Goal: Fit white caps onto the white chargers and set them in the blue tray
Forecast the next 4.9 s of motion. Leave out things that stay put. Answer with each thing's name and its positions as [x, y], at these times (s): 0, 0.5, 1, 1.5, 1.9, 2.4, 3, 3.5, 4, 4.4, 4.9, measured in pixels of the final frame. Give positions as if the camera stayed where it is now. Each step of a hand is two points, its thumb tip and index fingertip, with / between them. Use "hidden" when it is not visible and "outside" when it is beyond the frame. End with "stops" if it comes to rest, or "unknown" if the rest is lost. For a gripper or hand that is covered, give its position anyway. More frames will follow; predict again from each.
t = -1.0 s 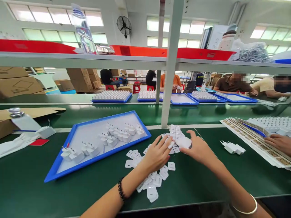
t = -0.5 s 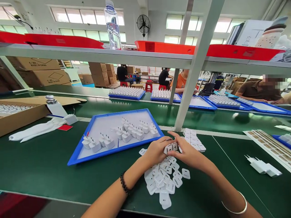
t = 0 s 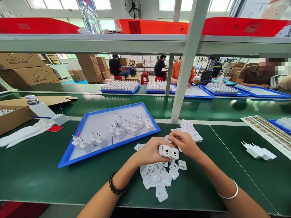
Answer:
pair of white chargers: [168, 151] [169, 148] [168, 145] [167, 139] [164, 140] [164, 140] [164, 141] [165, 141] [165, 141] [168, 146] [172, 149]
white square cap: hidden hidden hidden [172, 136] [174, 133] [171, 136] [170, 137] [171, 137] [171, 137] [174, 143] [178, 147]
thin metal pry tool: hidden hidden hidden hidden [161, 132] [160, 131] [160, 132] [160, 132] [161, 132] [164, 136] [168, 137]
left hand: [173, 165]/[177, 152] [175, 160]/[176, 146] [174, 155]/[174, 141] [166, 144]/[171, 142] [164, 141]/[169, 133] [167, 142]/[169, 132] [168, 142]/[170, 132] [172, 144]/[171, 133] [172, 144]/[171, 133] [177, 149]/[176, 138] [179, 155]/[179, 144]
right hand: [168, 137]/[169, 142] [171, 135]/[167, 138] [173, 134]/[170, 129] [173, 135]/[173, 134] [177, 135]/[177, 135] [174, 135]/[177, 140] [173, 136]/[177, 141] [174, 137]/[178, 143] [173, 137]/[179, 143] [170, 136]/[181, 142] [171, 135]/[173, 137]

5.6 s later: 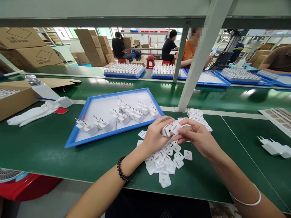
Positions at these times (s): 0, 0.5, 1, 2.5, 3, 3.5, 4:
pair of white chargers: [170, 129] [171, 130] [172, 131] [173, 131] [175, 133] [171, 131] [170, 131]
white square cap: [176, 125] [177, 125] [178, 127] [179, 128] [181, 131] [177, 127] hidden
white square cap: [176, 129] [172, 132] [172, 133] [170, 133] [172, 135] [171, 133] [170, 131]
left hand: [177, 132]/[178, 122] [173, 132]/[178, 122] [172, 131]/[179, 123] [177, 133]/[178, 124] [181, 137]/[183, 126] [176, 133]/[180, 123] [168, 132]/[176, 125]
right hand: [177, 129]/[178, 128] [175, 131]/[178, 136] [174, 132]/[181, 140] [172, 133]/[180, 139] [170, 139]/[172, 119] [172, 139]/[172, 131] [173, 139]/[170, 141]

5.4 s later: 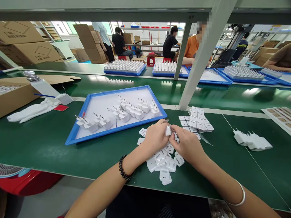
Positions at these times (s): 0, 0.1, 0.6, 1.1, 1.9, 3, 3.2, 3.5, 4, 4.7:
white square cap: hidden hidden hidden [174, 127] [178, 132] [177, 123] stops
white square cap: hidden hidden hidden [180, 118] [182, 122] [171, 131] stops
left hand: [169, 132]/[171, 131] [168, 132]/[170, 131] [167, 131]/[168, 133] [176, 136]/[175, 128] [178, 140]/[181, 131] [173, 128]/[179, 119] [173, 128]/[179, 119] stops
right hand: [174, 134]/[170, 130] [174, 134]/[169, 131] [174, 131]/[174, 138] [187, 120]/[184, 124] [180, 123]/[182, 123] [173, 132]/[177, 139] [173, 132]/[177, 139] [173, 132]/[179, 140] stops

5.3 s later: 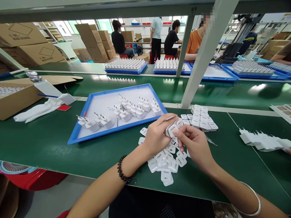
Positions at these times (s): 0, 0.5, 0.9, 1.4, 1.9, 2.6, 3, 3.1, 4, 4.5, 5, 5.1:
pair of white chargers: [174, 128] [174, 127] [174, 127] [178, 131] [178, 130] [97, 103] [104, 108] [107, 107] [97, 110] stops
pair of white chargers: [249, 137] [249, 137] [249, 137] [249, 137] [249, 137] [249, 137] [249, 137] [249, 137] [216, 123] [179, 122] [180, 137] [179, 138]
white square cap: [179, 124] [179, 123] [179, 123] [185, 128] [184, 128] hidden hidden hidden hidden hidden hidden hidden
thin metal pry tool: [170, 118] [170, 118] [170, 118] [172, 121] [171, 119] hidden hidden hidden [191, 120] [178, 120] hidden hidden
left hand: [171, 128]/[180, 120] [171, 127]/[179, 120] [171, 127]/[179, 120] [182, 134]/[186, 124] [184, 133]/[186, 123] [111, 100]/[108, 96] [110, 108]/[108, 107] [104, 105]/[106, 106] [188, 136]/[196, 120] [172, 125]/[180, 122] [183, 149]/[189, 138] [185, 153]/[189, 138]
right hand: [173, 131]/[180, 140] [173, 130]/[179, 140] [173, 129]/[181, 139] [169, 136]/[174, 120] [176, 129]/[176, 118] [177, 121]/[173, 121] [172, 120]/[172, 119] [177, 116]/[178, 113] [213, 128]/[223, 117] [173, 131]/[176, 112] [177, 120]/[175, 123] [176, 122]/[175, 124]

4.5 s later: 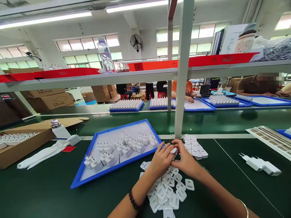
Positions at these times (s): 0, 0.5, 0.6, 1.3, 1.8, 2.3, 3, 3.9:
pair of white chargers: [176, 152] [178, 166] [177, 167] [174, 158] [175, 156] [170, 151] [165, 146] [164, 147]
white square cap: hidden hidden hidden hidden hidden [182, 140] [180, 146] [179, 143]
left hand: [170, 155]/[176, 152] [182, 178]/[184, 166] [183, 182]/[184, 166] [182, 167]/[179, 154] [182, 164]/[178, 152] [177, 156]/[174, 146] [170, 150]/[167, 141] [170, 149]/[168, 140]
right hand: [171, 161]/[171, 144] [172, 151]/[172, 153] [172, 152]/[172, 154] [176, 145]/[179, 150] [177, 145]/[177, 147] [184, 138]/[184, 142] [180, 152]/[179, 149] [180, 144]/[181, 146]

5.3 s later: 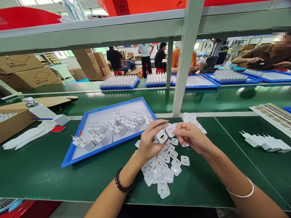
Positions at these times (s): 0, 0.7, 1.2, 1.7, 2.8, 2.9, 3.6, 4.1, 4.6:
white square cap: hidden hidden hidden hidden [178, 125] [179, 122] [164, 134] [165, 136] [166, 136]
left hand: [169, 136]/[170, 125] [169, 137]/[171, 126] [169, 137]/[170, 126] [172, 137]/[171, 126] [174, 139]/[172, 128] [173, 137]/[170, 127] [163, 133]/[167, 123] [162, 135]/[170, 126] [165, 136]/[171, 127]
right hand: [172, 131]/[179, 136] [172, 130]/[180, 136] [171, 129]/[179, 135] [169, 130]/[181, 135] [179, 120]/[178, 121] [181, 119]/[179, 121] [168, 133]/[170, 139] [167, 133]/[171, 140] [167, 133]/[173, 140]

